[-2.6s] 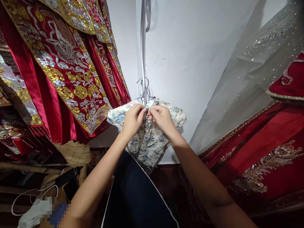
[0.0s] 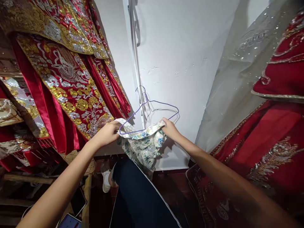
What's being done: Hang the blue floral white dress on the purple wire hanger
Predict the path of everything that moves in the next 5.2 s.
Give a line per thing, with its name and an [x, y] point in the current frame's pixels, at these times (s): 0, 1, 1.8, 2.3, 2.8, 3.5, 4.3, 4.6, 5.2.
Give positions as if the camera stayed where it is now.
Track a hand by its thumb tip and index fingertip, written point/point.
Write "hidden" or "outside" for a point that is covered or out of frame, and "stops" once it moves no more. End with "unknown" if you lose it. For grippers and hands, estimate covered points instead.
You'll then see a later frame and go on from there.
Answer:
blue floral white dress: [143, 146] [155, 144] [155, 141] [159, 145] [156, 138] [135, 168] [146, 139] [148, 141] [138, 137]
purple wire hanger: [148, 114] [146, 107] [144, 105] [142, 107] [143, 101] [128, 141] [134, 103] [139, 112] [139, 112]
left hand: [120, 134]/[122, 135] [126, 114]/[128, 113] [118, 119]/[121, 117] [136, 120]/[136, 112] [137, 122]/[137, 112] [124, 142]/[129, 143] [123, 125]/[111, 120] [135, 130]/[133, 131] [134, 149]/[135, 152]
right hand: [163, 128]/[162, 126] [172, 118]/[172, 113] unknown

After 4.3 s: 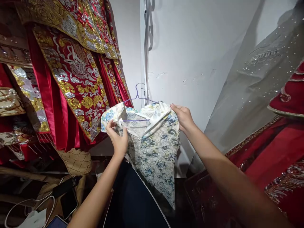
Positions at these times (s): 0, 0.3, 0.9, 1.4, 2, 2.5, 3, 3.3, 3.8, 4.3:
blue floral white dress: [150, 144] [151, 147] [140, 142] [144, 140] [148, 140] [144, 141] [146, 144] [148, 145] [146, 138] [150, 154]
purple wire hanger: [140, 106] [145, 116] stops
left hand: [126, 128]/[114, 121] [138, 134]/[135, 134] [135, 154]/[137, 158] [149, 169]/[147, 161] [148, 170]/[149, 171] [145, 171]/[146, 176] [143, 140]/[144, 130] [141, 124]/[143, 125] [115, 132]/[115, 136] [136, 141]/[139, 142]
right hand: [171, 106]/[169, 110] [178, 119]/[175, 122] [145, 156]/[144, 165] [147, 166]/[150, 175] [149, 162]/[148, 171] [146, 121]/[143, 125] [149, 125]/[148, 130] [145, 128]/[144, 133] [148, 146]/[147, 151] [143, 162]/[143, 153]

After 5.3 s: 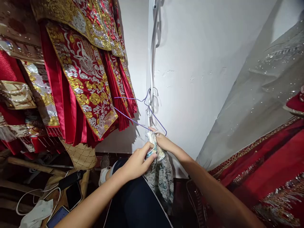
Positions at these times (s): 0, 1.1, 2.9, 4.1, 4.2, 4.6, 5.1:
blue floral white dress: [161, 171] [152, 148] [158, 150] [137, 171] [153, 143] [146, 139] [144, 141]
purple wire hanger: [142, 113] [142, 113] [149, 108] [147, 130] [162, 110] [150, 111] [155, 111]
left hand: [155, 155]/[154, 154] [131, 117]/[133, 112] [131, 118]/[131, 121] [138, 135]/[142, 130] [132, 138]/[139, 138] [136, 148]/[135, 145] [133, 165]/[133, 161]
right hand: [152, 136]/[148, 127] [174, 132]/[172, 129] unknown

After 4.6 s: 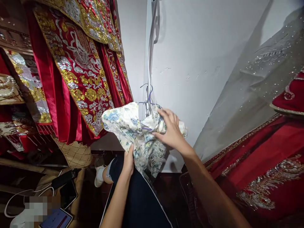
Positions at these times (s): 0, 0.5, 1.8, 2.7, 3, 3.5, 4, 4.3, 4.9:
blue floral white dress: [143, 136] [141, 139] [156, 140] [158, 152] [151, 165] [148, 155] [143, 143] [149, 149] [160, 146]
purple wire hanger: [148, 108] [153, 108] [153, 108] [153, 108] [153, 108] [153, 108] [153, 108] [162, 115] [154, 106]
left hand: [133, 145]/[131, 143] [130, 162]/[129, 158] [150, 127]/[152, 120] [134, 137]/[134, 139] [157, 143]/[159, 143] [130, 153]/[126, 158] [121, 129]/[121, 132] [133, 114]/[136, 112] [134, 109]/[132, 105]
right hand: [155, 131]/[159, 111] [145, 150]/[146, 161] [156, 121]/[152, 126] [159, 153]/[158, 161] [151, 154]/[146, 152] [160, 117]/[157, 114] [164, 127]/[168, 132] [171, 136]/[165, 126] unknown

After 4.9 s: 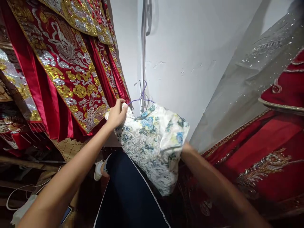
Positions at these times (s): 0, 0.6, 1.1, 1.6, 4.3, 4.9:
blue floral white dress: [152, 142] [150, 135] [123, 182] [124, 144] [140, 135] [144, 138]
purple wire hanger: [143, 103] [148, 96] [120, 128] [109, 116] [135, 110] [135, 110]
left hand: [126, 106]/[125, 102] [113, 105]/[115, 104] [123, 144]/[132, 133] [104, 117]/[113, 116] [144, 162]/[145, 163] [141, 116]/[142, 113]

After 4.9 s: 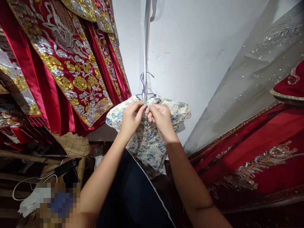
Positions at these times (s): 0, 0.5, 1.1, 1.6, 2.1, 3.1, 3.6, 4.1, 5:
blue floral white dress: [148, 132] [141, 126] [144, 154] [140, 144] [143, 141] [151, 140] [157, 125] [142, 153] [155, 133]
purple wire hanger: [145, 95] [145, 95] [145, 95] [145, 95] [145, 95] [142, 97] [139, 86] [118, 111] [161, 92]
left hand: [145, 110]/[146, 106] [106, 118]/[107, 122] [146, 136]/[151, 134] [122, 141]/[120, 147] [120, 114]/[123, 114] [119, 105]/[121, 103] [125, 100]/[125, 98] [128, 105]/[125, 111] [121, 124]/[132, 128]
right hand: [150, 110]/[146, 114] [145, 147]/[143, 153] [145, 140]/[138, 138] [150, 115]/[147, 109] [158, 125]/[155, 123] unknown

